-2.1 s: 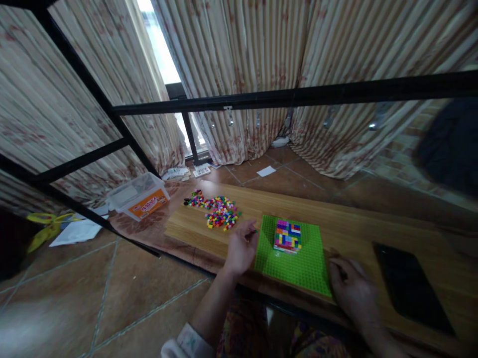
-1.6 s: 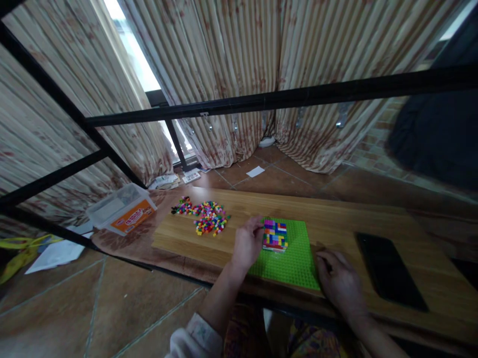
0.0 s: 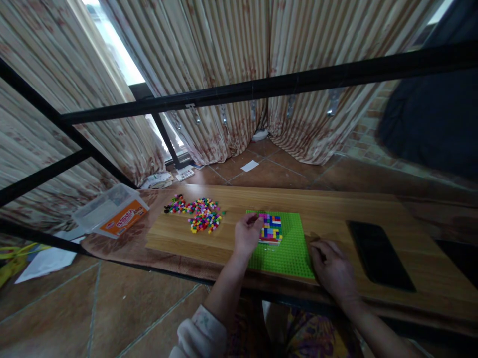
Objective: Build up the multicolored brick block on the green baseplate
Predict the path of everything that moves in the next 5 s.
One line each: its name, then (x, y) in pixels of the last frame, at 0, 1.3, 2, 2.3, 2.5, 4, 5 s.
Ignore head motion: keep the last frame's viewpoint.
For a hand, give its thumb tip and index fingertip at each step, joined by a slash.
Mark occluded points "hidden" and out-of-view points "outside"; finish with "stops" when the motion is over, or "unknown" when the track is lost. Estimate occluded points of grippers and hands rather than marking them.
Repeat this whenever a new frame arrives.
left hand: (263, 217)/(261, 215) (265, 218)/(262, 214) (256, 218)/(255, 217) (232, 222)/(234, 219) (217, 227)/(220, 224) (220, 228)/(221, 231) (220, 227)/(220, 230)
right hand: (313, 248)/(310, 248) (313, 249)/(310, 248) (313, 250)/(311, 248) (314, 250)/(312, 248) (314, 251)/(312, 248) (283, 215)/(279, 214) (272, 216)/(261, 205)

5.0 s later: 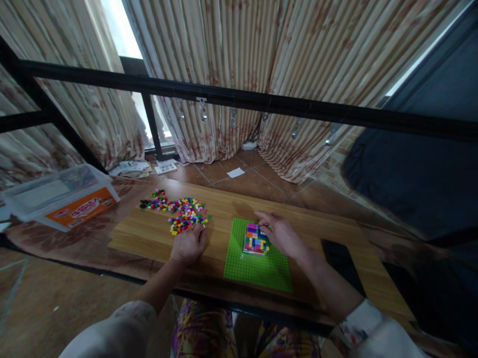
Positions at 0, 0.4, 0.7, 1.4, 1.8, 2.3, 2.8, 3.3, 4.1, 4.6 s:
small green brick: hidden hidden hidden hidden hidden hidden hidden (205, 228) (214, 255) (270, 237)
left hand: (203, 232)/(202, 235) (203, 232)/(203, 234) (203, 232)/(203, 235) (203, 232)/(203, 235) (203, 232)/(203, 235) (203, 233)/(203, 235) (191, 228)/(194, 230) stops
right hand: (261, 227)/(252, 215) (260, 227)/(252, 219) (258, 227)/(254, 216) (258, 225)/(254, 219) (258, 225)/(254, 221) (259, 222)/(255, 218) (210, 231)/(202, 229) (209, 228)/(204, 228) (218, 258)/(212, 256) (270, 237)/(269, 235)

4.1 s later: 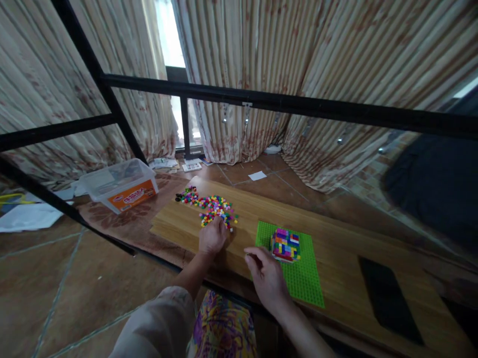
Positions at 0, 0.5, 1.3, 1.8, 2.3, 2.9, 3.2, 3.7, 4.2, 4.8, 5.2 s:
small green brick: (245, 253) (304, 243) (294, 233) (294, 234) (293, 234) hidden hidden hidden hidden hidden hidden
small white brick: hidden hidden hidden hidden hidden hidden hidden hidden (254, 271) (299, 233) (293, 231)
right hand: (249, 256)/(243, 254) (304, 244)/(302, 242) (296, 234)/(293, 232) (295, 234)/(295, 230) (294, 234)/(295, 229) (270, 242)/(266, 237) (237, 240)/(234, 237) (233, 232)/(230, 235) (258, 273)/(252, 270) (305, 233)/(295, 231) (301, 234)/(289, 232)

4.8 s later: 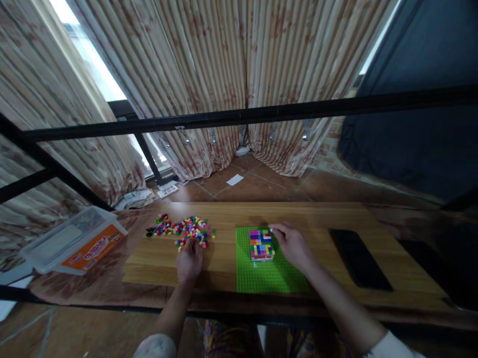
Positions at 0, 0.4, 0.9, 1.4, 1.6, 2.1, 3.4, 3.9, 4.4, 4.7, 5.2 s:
small blue-purple brick: hidden hidden hidden hidden hidden hidden hidden (207, 247) (217, 262) (227, 258) (250, 266)
small red brick: hidden hidden hidden hidden hidden hidden hidden hidden (217, 265) (224, 262) (246, 269)
left hand: (195, 244)/(199, 244) (195, 244)/(199, 243) (195, 244)/(198, 244) (195, 244)/(199, 245) (196, 244)/(199, 243) (196, 244)/(200, 244) (190, 245)/(197, 245) (191, 245)/(198, 245) (191, 244)/(198, 245) (191, 245)/(197, 244) (207, 256)/(212, 256)
right hand: (274, 229)/(266, 229) (271, 231)/(262, 232) (268, 230)/(263, 229) (268, 232)/(266, 229) (268, 231)/(266, 229) (267, 231)/(266, 228) (216, 257)/(211, 255) (207, 247)/(207, 248) (216, 261)/(213, 259) (227, 262)/(228, 255) (249, 267)/(249, 264)

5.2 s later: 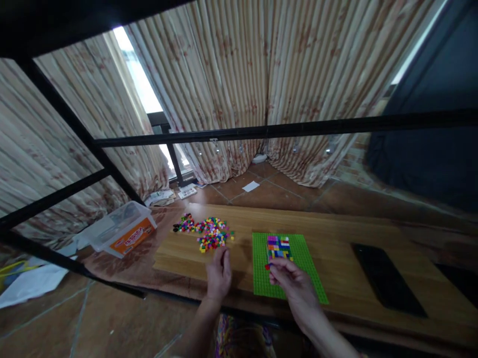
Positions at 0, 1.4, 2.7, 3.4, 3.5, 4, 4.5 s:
small blue-purple brick: (271, 265) (296, 266) (282, 241) (281, 241) (281, 241) hidden hidden
small red brick: (267, 267) (252, 269) hidden hidden hidden (228, 257) (281, 282)
left hand: (230, 253)/(233, 253) (256, 269)/(257, 271) (228, 253)/(229, 252) (228, 253)/(229, 251) (228, 253)/(229, 251) (231, 257)/(234, 260) (280, 278)/(283, 292)
right hand: (271, 265)/(270, 264) (299, 269)/(294, 266) (283, 240)/(281, 243) (284, 244)/(279, 244) (284, 244)/(279, 244) (289, 275)/(281, 272) (286, 288)/(277, 281)

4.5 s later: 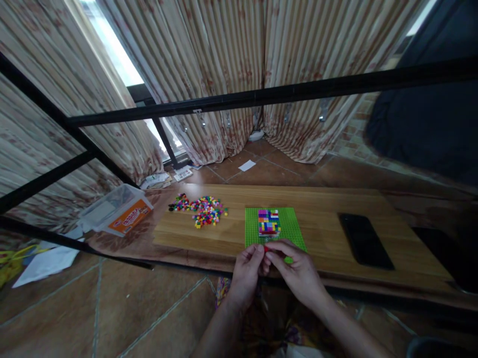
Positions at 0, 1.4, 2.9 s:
small red brick: (266, 250) (269, 215) (269, 216)
left hand: (265, 246)/(267, 258) (229, 236)/(232, 236) (230, 237)/(233, 237)
right hand: (270, 254)/(262, 249) (271, 216)/(268, 218) (274, 223)/(269, 218)

